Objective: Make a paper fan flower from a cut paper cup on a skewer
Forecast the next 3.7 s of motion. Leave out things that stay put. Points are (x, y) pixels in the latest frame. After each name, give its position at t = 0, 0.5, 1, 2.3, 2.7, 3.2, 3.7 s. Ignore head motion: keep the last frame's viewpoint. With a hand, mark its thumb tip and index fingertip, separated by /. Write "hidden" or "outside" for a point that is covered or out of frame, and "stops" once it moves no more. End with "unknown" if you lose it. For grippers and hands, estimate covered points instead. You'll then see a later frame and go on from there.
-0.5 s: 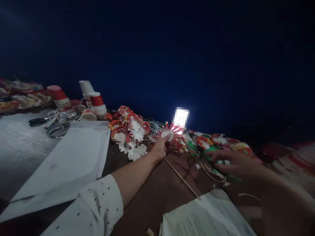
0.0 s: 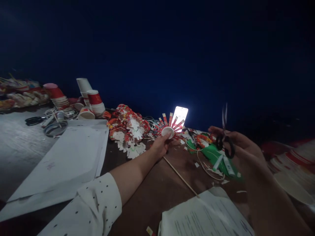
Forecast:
black-handled scissors: (225, 136) (196, 147) (184, 157) (187, 163) stops
left hand: (172, 132)/(171, 132) (170, 131)/(168, 131) (169, 130)/(167, 131) (178, 135)/(175, 135) (186, 143)/(183, 145) (184, 142)/(179, 144) (188, 145)/(182, 148)
right hand: (221, 140)/(222, 140) (197, 143)/(194, 145) (185, 158)/(185, 158) (187, 145)/(188, 147) (183, 147)/(185, 150) (182, 147)/(182, 150) (186, 141)/(186, 144)

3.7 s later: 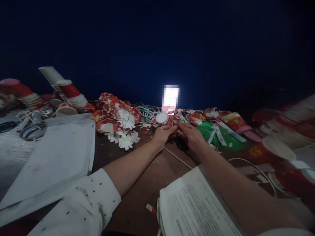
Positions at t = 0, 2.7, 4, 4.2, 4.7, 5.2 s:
left hand: (180, 125)/(175, 129) (171, 120)/(169, 118) (172, 121)/(171, 119) stops
right hand: (178, 121)/(179, 125) (177, 127)/(177, 129) (180, 124)/(179, 125) (179, 126)/(177, 125) (178, 130)/(175, 121) (177, 127)/(180, 129)

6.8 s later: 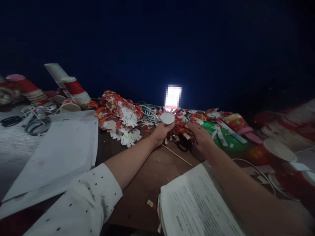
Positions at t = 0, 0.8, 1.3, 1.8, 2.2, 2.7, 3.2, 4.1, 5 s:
red and white paper cup cut into a fan: (168, 119) (163, 120) (160, 119) (160, 119) (159, 118) (168, 121) (163, 119) (162, 118) (166, 122)
left hand: (178, 123)/(177, 122) (175, 120)/(170, 119) (172, 119)/(168, 119) (173, 119)/(168, 119) (172, 118)/(168, 119) (179, 124)/(176, 122) (174, 121)/(169, 121) unknown
right hand: (185, 122)/(185, 124) (178, 127)/(178, 129) (180, 127)/(177, 129) (179, 128)/(180, 130) (184, 124)/(182, 125) (183, 124)/(185, 126) (180, 127)/(183, 129) (185, 124)/(184, 124) (184, 127)/(182, 122)

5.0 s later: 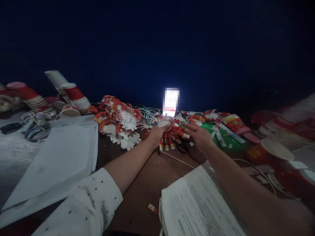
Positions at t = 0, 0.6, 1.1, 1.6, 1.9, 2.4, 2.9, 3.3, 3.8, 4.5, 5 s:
red and white paper cup cut into a fan: (164, 124) (164, 124) (166, 124) (168, 127) (169, 128) (168, 127) (168, 128) (174, 133) (172, 131) stops
left hand: (172, 122)/(169, 123) (172, 123)/(169, 123) (173, 123)/(171, 125) (175, 126)/(173, 127) (175, 127)/(173, 129) (175, 126)/(173, 128) (176, 126)/(174, 128) (181, 133)/(179, 132) (179, 130)/(177, 130) stops
right hand: (182, 128)/(181, 124) (187, 124)/(183, 124) (181, 129)/(180, 128) (185, 123)/(184, 125) (186, 125)/(190, 128) (190, 121)/(190, 128) (192, 121)/(190, 125) (187, 125)/(186, 125) (186, 123)/(187, 127) (194, 119)/(194, 126) (192, 120)/(194, 124)

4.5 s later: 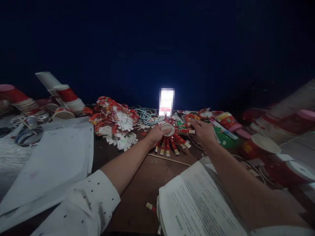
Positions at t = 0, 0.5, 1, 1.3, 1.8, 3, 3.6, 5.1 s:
red and white paper cup cut into a fan: (168, 130) (167, 129) (173, 134) (172, 134) (171, 132) (173, 136) (173, 136) (175, 140)
left hand: (174, 129)/(172, 128) (173, 129)/(171, 128) (179, 135)/(178, 134) (179, 133)/(177, 133) (177, 132)/(175, 130) (180, 136)/(178, 136) (179, 136)/(177, 136) (180, 141)/(180, 140)

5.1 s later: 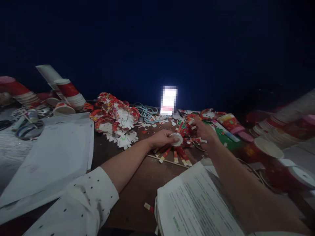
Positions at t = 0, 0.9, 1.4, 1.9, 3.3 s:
red and white paper cup cut into a fan: (176, 140) (177, 142) (176, 145) (177, 143) (173, 132)
left hand: (181, 141)/(180, 140) (183, 144)/(180, 143) (183, 144)/(179, 145) (183, 146)/(180, 146) (178, 132)/(177, 130)

